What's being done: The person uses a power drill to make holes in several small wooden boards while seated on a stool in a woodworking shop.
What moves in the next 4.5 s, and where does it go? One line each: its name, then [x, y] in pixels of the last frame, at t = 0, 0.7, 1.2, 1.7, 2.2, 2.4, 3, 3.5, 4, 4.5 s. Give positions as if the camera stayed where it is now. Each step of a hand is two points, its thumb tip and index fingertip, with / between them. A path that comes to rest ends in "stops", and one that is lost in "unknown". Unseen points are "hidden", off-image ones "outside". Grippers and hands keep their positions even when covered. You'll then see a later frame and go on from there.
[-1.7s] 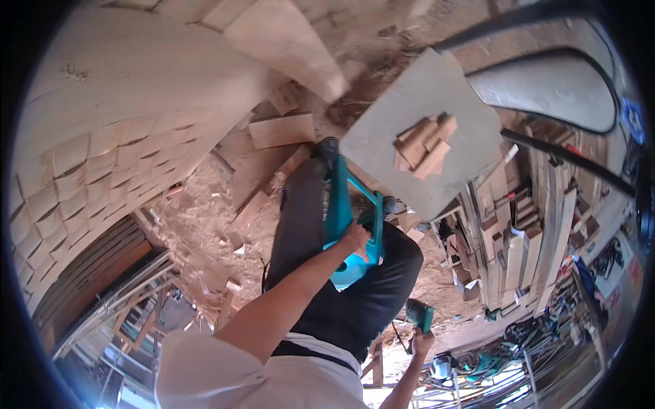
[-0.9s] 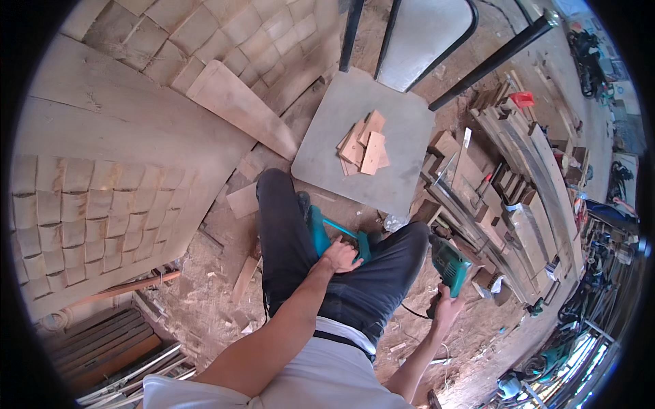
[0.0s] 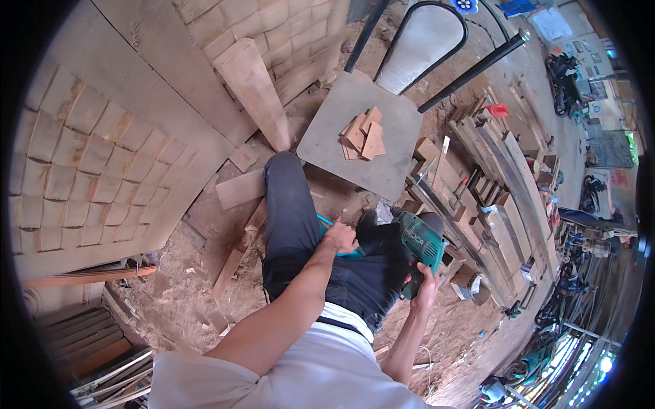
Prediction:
teal power drill: [421, 243] [414, 224] [428, 230] [424, 231] [414, 225] [410, 223] [409, 223] [408, 226] [420, 234] [417, 230]
narrow wooden board: [372, 141] [372, 141] [372, 135] [381, 174] [379, 175] [377, 178] [381, 173] stops
left hand: [357, 244]/[345, 240] [358, 211]/[352, 210] [370, 156]/[368, 131] [373, 180]/[377, 159] [367, 186]/[373, 167] [364, 188]/[375, 169] [373, 201]/[372, 196] [406, 203]/[402, 210] [379, 182]/[378, 167] [349, 125]/[351, 94]
right hand: [421, 264]/[418, 260] [421, 247]/[410, 238] [428, 260]/[416, 244] [424, 260]/[412, 245] [413, 249]/[405, 240] [410, 245]/[402, 238] [405, 243]/[399, 238] [401, 249]/[397, 240] [421, 263]/[404, 244] [419, 259]/[397, 240]

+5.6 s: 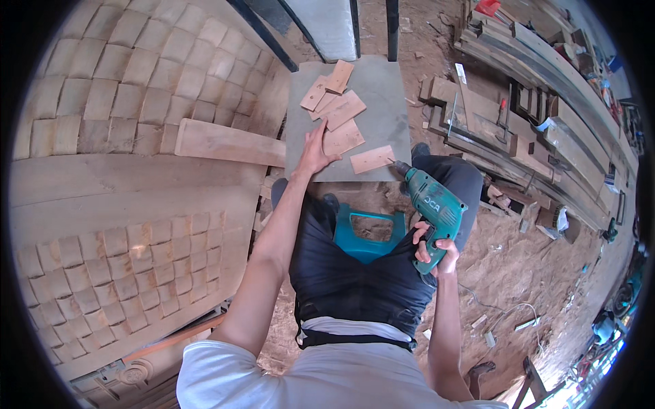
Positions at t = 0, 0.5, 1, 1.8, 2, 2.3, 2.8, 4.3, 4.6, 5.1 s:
narrow wooden board: [372, 160] [374, 160] [347, 144] [370, 153] [367, 152] [358, 127] [350, 115] [370, 158] stops
wide wooden board: [344, 138] [348, 144] [356, 153] [372, 165] [369, 165] [364, 136] [358, 124] [376, 170] [369, 167] [368, 148]
wide wooden board: [344, 108] [344, 108] [344, 108] [344, 108] [344, 108] [344, 108] [359, 101] [369, 178] [364, 172] [371, 170]
left hand: [340, 160]/[325, 117] [368, 174]/[364, 148] [343, 160]/[338, 138] [366, 172]/[364, 143] [364, 170]/[358, 139] [359, 145]/[343, 118] [355, 133]/[330, 110] [375, 176]/[369, 145] [368, 171]/[366, 140] [377, 168]/[370, 143]

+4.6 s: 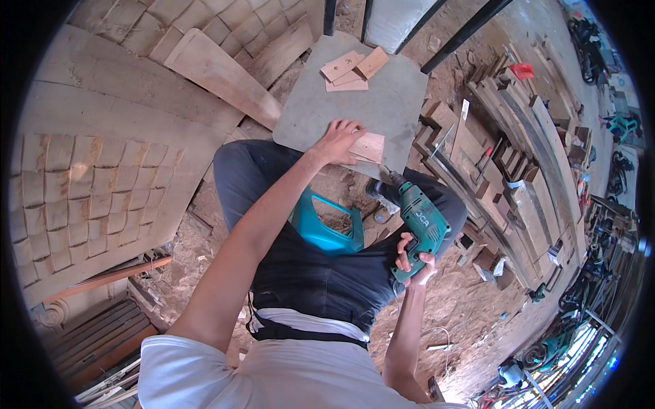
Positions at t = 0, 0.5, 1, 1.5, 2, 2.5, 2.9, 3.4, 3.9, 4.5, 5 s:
teal power drill: [423, 220] [418, 219] [414, 190] [411, 162] [407, 153] [415, 163] stops
wide wooden board: [362, 158] [372, 140] [343, 149] stops
wide wooden board: [359, 162] [367, 162] [344, 156] stops
left hand: [357, 162]/[368, 131] [368, 162]/[373, 136] [356, 157]/[352, 144] [375, 140]/[411, 148] [373, 131]/[411, 134] [384, 138]/[419, 145] stops
right hand: [426, 254]/[405, 233] [421, 256]/[401, 235] [418, 222]/[399, 208] [419, 178]/[409, 185] [408, 170]/[407, 174] [418, 181]/[416, 186] [416, 182]/[414, 185] stops

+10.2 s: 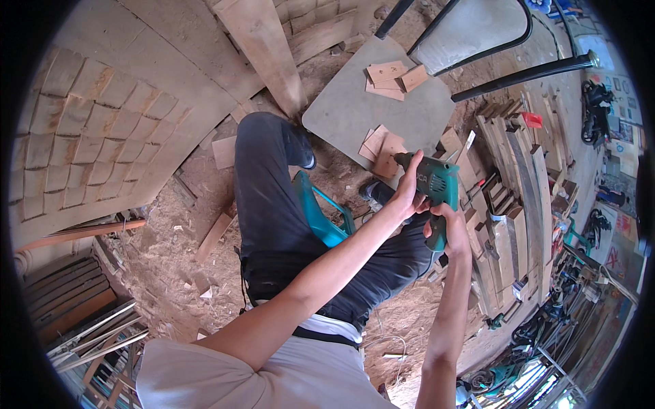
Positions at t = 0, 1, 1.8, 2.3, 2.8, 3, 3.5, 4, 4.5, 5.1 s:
teal power drill: [436, 184] [426, 210] [427, 206] [425, 198] [427, 188] [428, 188] [439, 188] [430, 174] stops
wide wooden board: [377, 140] [401, 146] [399, 147] [404, 147] [399, 145] [397, 144] [394, 142] [388, 138] stops
wide wooden board: [366, 150] [374, 161] [373, 154] [370, 157] [380, 167] stops
left hand: [417, 153]/[437, 173] [369, 167]/[392, 126] [361, 163]/[384, 133] [367, 162]/[376, 142] [366, 161]/[378, 144] [366, 162]/[380, 145] [368, 161]/[378, 140] stops
right hand: [436, 208]/[429, 203] [425, 244]/[417, 232] [420, 236]/[412, 227] [419, 223]/[411, 218] [423, 214]/[416, 211] [430, 217]/[422, 213] [443, 215]/[432, 212] [433, 199]/[424, 199] [432, 195]/[423, 195] [431, 191]/[422, 197]

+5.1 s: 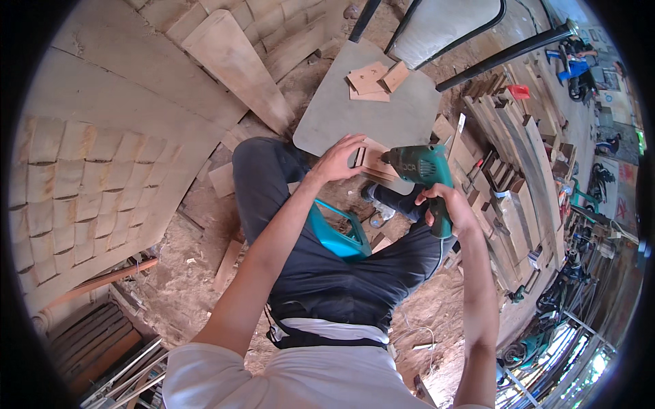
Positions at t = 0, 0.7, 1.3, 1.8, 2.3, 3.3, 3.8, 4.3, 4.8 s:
wide wooden board: [376, 147] [376, 168] [376, 168] [376, 169] [376, 170] [377, 176] stops

